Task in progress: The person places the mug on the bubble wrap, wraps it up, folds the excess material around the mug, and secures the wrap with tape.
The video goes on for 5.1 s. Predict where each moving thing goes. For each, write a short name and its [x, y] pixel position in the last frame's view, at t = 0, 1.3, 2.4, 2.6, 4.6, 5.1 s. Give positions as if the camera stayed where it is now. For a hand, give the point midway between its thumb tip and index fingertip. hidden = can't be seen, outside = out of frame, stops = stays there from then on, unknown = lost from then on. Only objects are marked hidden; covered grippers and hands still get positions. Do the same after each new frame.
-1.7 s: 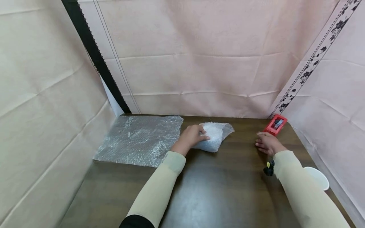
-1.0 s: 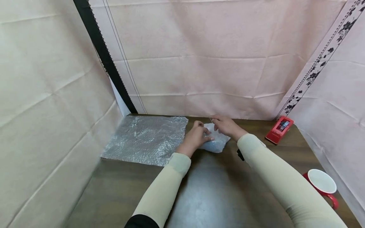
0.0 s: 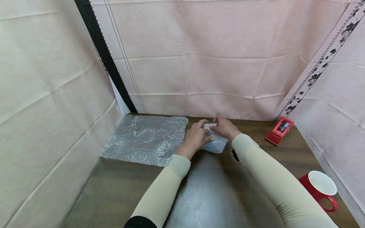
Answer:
right hand: [210, 125] [223, 134] [223, 137] [225, 132] unknown

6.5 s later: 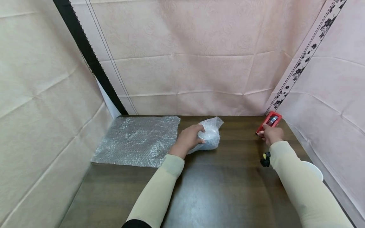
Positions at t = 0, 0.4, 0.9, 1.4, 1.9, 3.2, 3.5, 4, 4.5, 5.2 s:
piece of clear tape: hidden hidden hidden [263, 131] [239, 112] hidden hidden hidden hidden hidden
right hand: [266, 126] [261, 130] [261, 129] [260, 130] [237, 118] [206, 122] [207, 121] [214, 133] [214, 138] [214, 139]

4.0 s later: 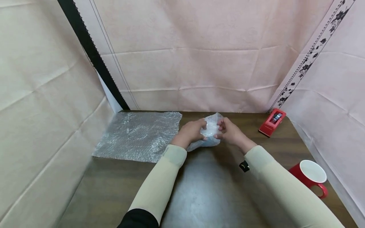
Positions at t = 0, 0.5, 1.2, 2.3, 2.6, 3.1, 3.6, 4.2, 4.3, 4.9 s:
left hand: [205, 135] [204, 135] [205, 135] [205, 131] [204, 130] [197, 129] [197, 136] [200, 132] [199, 132] [173, 136]
right hand: [215, 130] [215, 135] [215, 137] [223, 136] [227, 137] [226, 131] [205, 129] stops

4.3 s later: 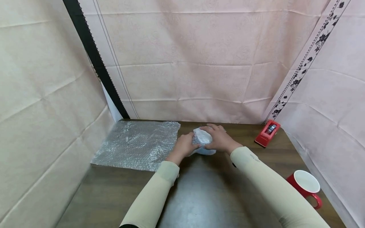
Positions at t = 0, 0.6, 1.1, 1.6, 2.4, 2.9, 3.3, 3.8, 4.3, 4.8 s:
bubble-wrapped blue mug: [202, 141] [201, 141] [219, 134] [230, 128] [237, 127] [241, 126] stops
clear bubble wrap sheet: [139, 144] [139, 144] [139, 144] [141, 145] [140, 145] [147, 145] [156, 144] [170, 144] [177, 144] [178, 146]
left hand: [196, 140] [171, 144] [149, 152] [143, 154] [149, 154] [163, 159] [174, 158] [189, 160] [198, 161] [170, 151]
right hand: [201, 137] [201, 139] [218, 130] [230, 125] [238, 124] [225, 129] [202, 147] [195, 154] [201, 155] [201, 160]

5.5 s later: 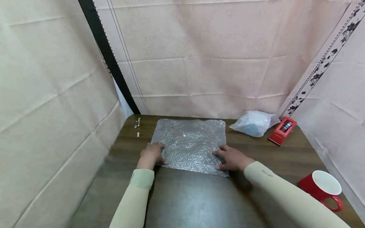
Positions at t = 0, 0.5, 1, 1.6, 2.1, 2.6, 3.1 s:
clear bubble wrap sheet: [189, 144] [193, 144] [191, 145] [192, 144] [192, 143] [196, 140] [198, 140]
left hand: [165, 154] [168, 153] [165, 154] [166, 152] [168, 151] [171, 152] [175, 151]
right hand: [212, 160] [218, 159] [215, 160] [213, 134] [216, 136] [206, 147] [209, 147]

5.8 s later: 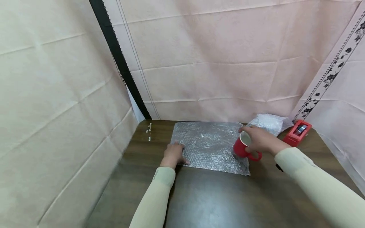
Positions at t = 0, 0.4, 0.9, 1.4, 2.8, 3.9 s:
red mug with white interior: [244, 146] [222, 141] [210, 139] stops
right hand: [241, 142] [219, 136] [206, 135] [221, 119] [216, 124] [205, 130]

